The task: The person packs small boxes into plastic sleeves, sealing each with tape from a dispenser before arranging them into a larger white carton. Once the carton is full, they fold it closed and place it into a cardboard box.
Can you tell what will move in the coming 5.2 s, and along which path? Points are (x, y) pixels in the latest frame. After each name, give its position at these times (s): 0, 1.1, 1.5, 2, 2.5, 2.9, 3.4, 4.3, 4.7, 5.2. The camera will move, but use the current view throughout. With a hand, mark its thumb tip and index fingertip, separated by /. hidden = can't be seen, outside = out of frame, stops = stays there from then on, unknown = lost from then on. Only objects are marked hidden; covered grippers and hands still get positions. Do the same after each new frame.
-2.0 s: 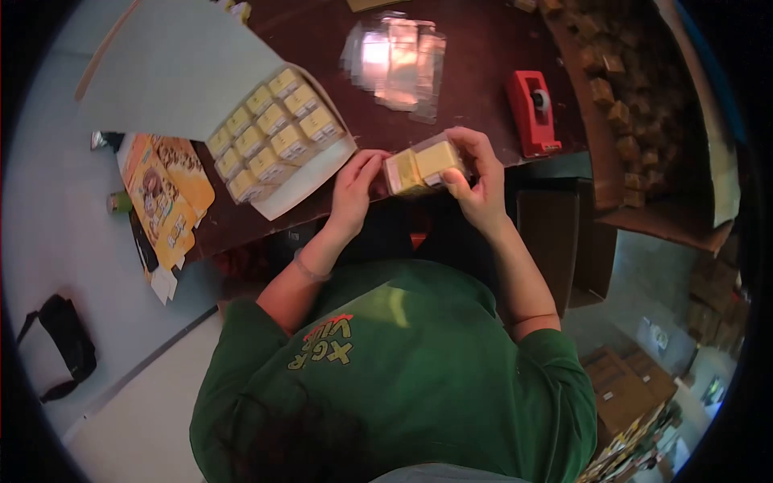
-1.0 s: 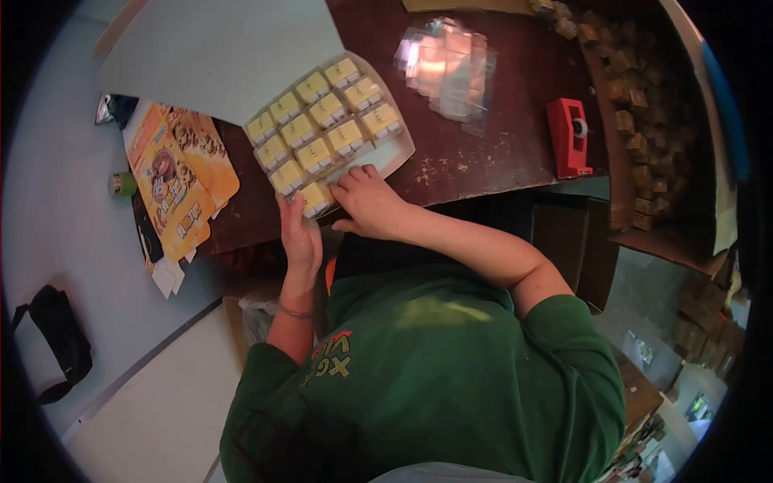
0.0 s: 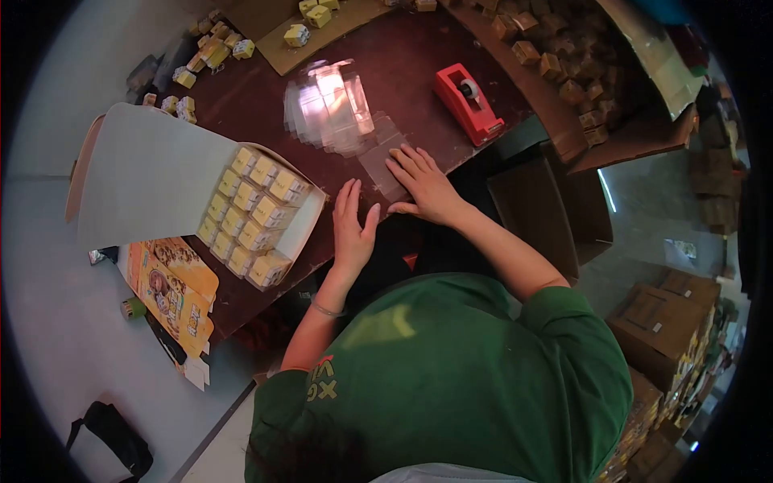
clear plastic sleeve: (388, 163) (402, 223) (405, 249) (380, 270) (388, 246) (389, 234) (397, 217) (403, 205) (420, 205) (421, 230)
small orange printed box: hidden hidden hidden hidden hidden hidden hidden (507, 24) (434, 99) (411, 176)
left hand: (375, 208)/(359, 183) (410, 253)/(414, 220) (390, 254)/(408, 234) (372, 250)/(386, 240) (395, 247)/(385, 216) (402, 237)/(382, 204) (389, 212)/(395, 187) (376, 179)/(386, 187) (387, 153)/(411, 159) (392, 175)/(423, 190)
right hand: (393, 209)/(390, 161) (410, 238)/(404, 226) (411, 261)/(412, 259) (389, 267)/(376, 250) (399, 244)/(388, 234) (402, 240)/(393, 229) (403, 221)/(397, 211) (488, 32)/(490, 18) (454, 104)/(432, 89) (432, 190)/(404, 152)

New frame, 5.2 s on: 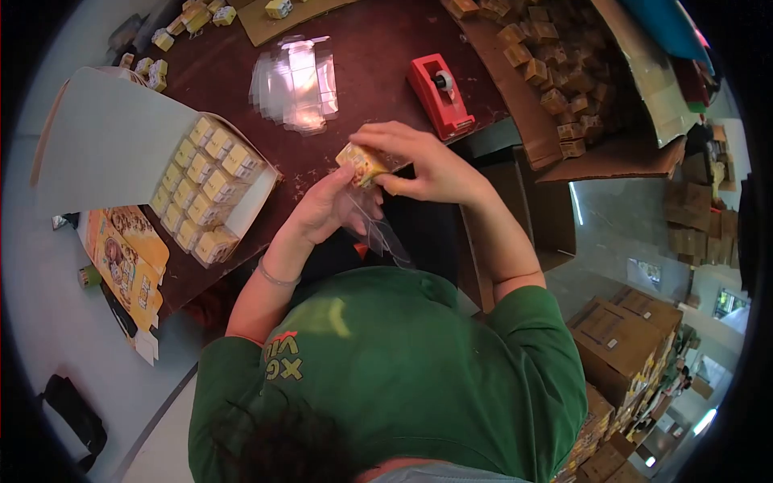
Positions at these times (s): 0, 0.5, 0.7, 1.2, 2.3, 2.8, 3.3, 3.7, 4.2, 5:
clear plastic sleeve: (368, 221) (336, 163) (322, 170) (314, 180) (343, 150) (343, 147) (346, 157) (347, 157) (344, 160) (343, 164)
small orange printed box: (362, 164) (373, 154) (351, 167) (337, 176) (346, 149) (344, 146) (347, 157) (347, 157) hidden hidden
small pale yellow box: hidden hidden hidden hidden hidden (376, 32) (363, 112) (342, 117) (345, 157) (342, 161)
left hand: (344, 160)/(377, 180) (286, 154)/(307, 133) (276, 161)/(290, 134) (279, 179)/(278, 145) (355, 165)/(333, 134) (353, 163)/(333, 133) (352, 172)/(339, 141) (353, 175)/(340, 141) (348, 174)/(342, 137) (342, 151)/(346, 131)
right hand: (383, 182)/(358, 138) (378, 173)/(389, 125) (358, 195)/(366, 146) (345, 199)/(344, 168) outside (369, 44)/(373, 33) (357, 131)/(377, 79) (345, 112)/(334, 95) (349, 145)/(344, 138) (340, 158)/(334, 143)

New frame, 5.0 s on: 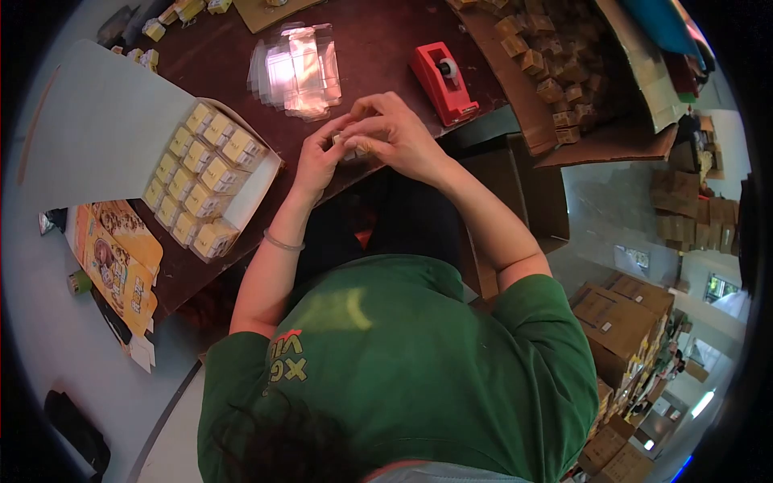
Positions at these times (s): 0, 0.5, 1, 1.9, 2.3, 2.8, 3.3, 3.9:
clear plastic sleeve: (353, 147) (352, 154) (380, 124) (427, 117) (405, 116) (395, 114) (408, 110) (431, 111)
small pale yellow box: (353, 145) (353, 151) (386, 121) (434, 112) (412, 113) (399, 109) (414, 110) (436, 110)
left hand: (350, 135)/(353, 115) (366, 163)/(354, 129) (387, 121)/(382, 81) (448, 115)/(451, 100) (422, 112)/(429, 95) (415, 106)/(417, 93) (420, 104)/(423, 84) (450, 106)/(457, 96)
right hand: (352, 141)/(346, 125) (350, 135)/(351, 123) (389, 144)/(387, 109) (468, 117)/(463, 119) (449, 136)/(445, 133) (414, 127)/(425, 116) (432, 125)/(448, 91) (466, 125)/(461, 127)

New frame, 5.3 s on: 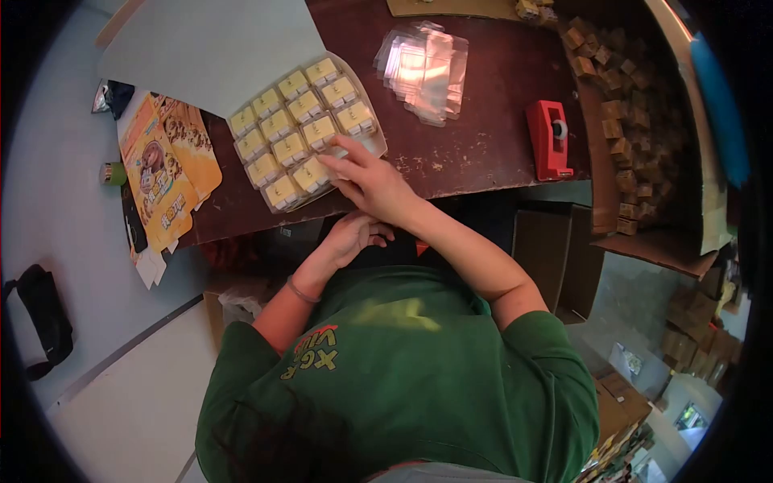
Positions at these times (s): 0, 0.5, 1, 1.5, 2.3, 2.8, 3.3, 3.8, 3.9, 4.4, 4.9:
clear plastic sleeve: hidden (446, 69) (488, 76) (463, 186) (429, 251) (429, 245) (448, 234) (459, 210) (469, 201) (458, 196) (485, 236)
small orange printed box: hidden hidden hidden hidden hidden hidden hidden hidden hidden (626, 139) (571, 170)
left hand: (374, 210)/(390, 215) (434, 197)/(447, 203) (425, 177)/(437, 172) (453, 209)/(477, 170) (435, 221)/(446, 215) (420, 245)/(438, 229) (451, 247)/(452, 210) (464, 217)/(462, 180) (470, 211)/(460, 172) (438, 158)/(450, 169) (490, 185)/(499, 191)
right hand: (339, 185)/(324, 159) (438, 76)/(463, 71) (495, 91)/(496, 89) (469, 181)/(475, 165) (452, 233)/(449, 225) (438, 232)/(434, 218) (463, 238)/(464, 229) (463, 231)/(481, 184) (471, 222)/(496, 178) (606, 142)/(625, 130) (572, 191)/(578, 152)

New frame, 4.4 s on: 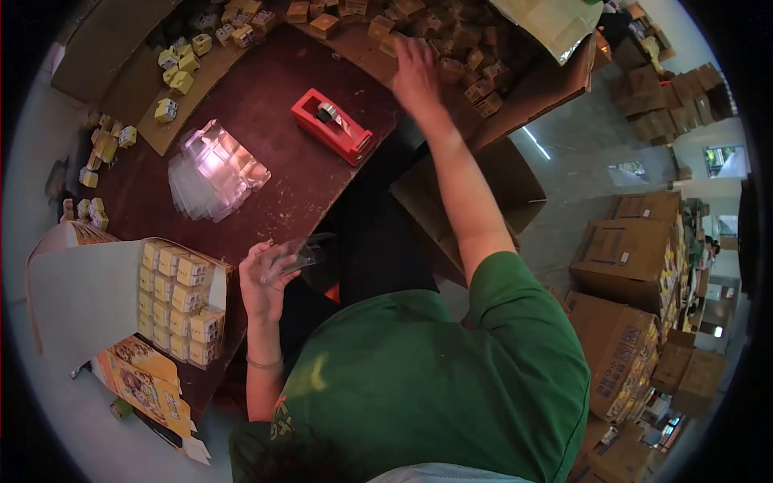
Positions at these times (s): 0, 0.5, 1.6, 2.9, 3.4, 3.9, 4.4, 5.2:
clear plastic sleeve: (290, 257) (324, 275) (272, 238) (254, 262) (254, 267) (256, 272) (264, 276) (260, 283)
small orange printed box: (393, 46) (329, 157) (334, 188) (270, 253) (266, 258) (267, 268) (276, 269) (269, 276)
left hand: (247, 250)/(267, 243) (287, 237)/(308, 226) (216, 243)/(246, 224) (216, 271)/(218, 251) (225, 282)/(217, 264) (219, 279)/(217, 266) (240, 272)/(234, 268) (238, 280)/(236, 272)
right hand: (378, 70)/(382, 41) (345, 174)/(327, 130) (348, 195)/(327, 159) (290, 274)/(278, 235) (290, 273)/(279, 243) (293, 280)/(276, 251) (297, 278)/(279, 258) (296, 282)/(277, 270)

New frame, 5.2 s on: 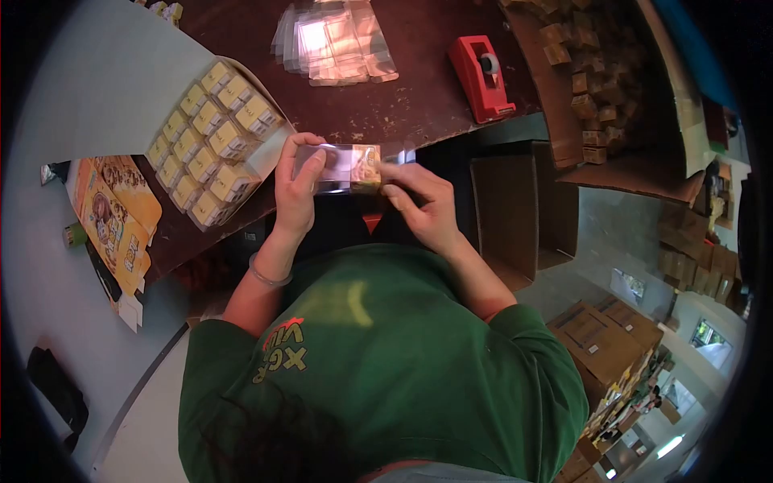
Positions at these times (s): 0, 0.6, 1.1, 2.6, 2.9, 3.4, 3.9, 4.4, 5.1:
clear plastic sleeve: (345, 169) (362, 196) (358, 114) (366, 130) (362, 147) (366, 136) (369, 132) (368, 136) (384, 135)
small orange printed box: (365, 168) (356, 205) (361, 113) (366, 129) hidden hidden hidden hidden hidden
small pale yellow box: hidden hidden hidden (382, 82) (360, 139) (368, 130) (368, 130) (367, 133) (384, 132)
left hand: (320, 152)/(320, 143) (349, 176)/(373, 151) (367, 130)/(344, 98) (369, 150)/(357, 112) (368, 154)/(360, 119) (370, 154)/(363, 114) (366, 124)/(377, 106) (365, 127)/(374, 113) (400, 157)/(374, 112)
right hand: (387, 190)/(378, 167) (396, 197)/(380, 186) outside (391, 79)/(376, 55) (359, 152)/(347, 117) (377, 133)/(367, 102) (394, 128)/(395, 103) (368, 136)/(366, 123) (369, 145)/(396, 112)

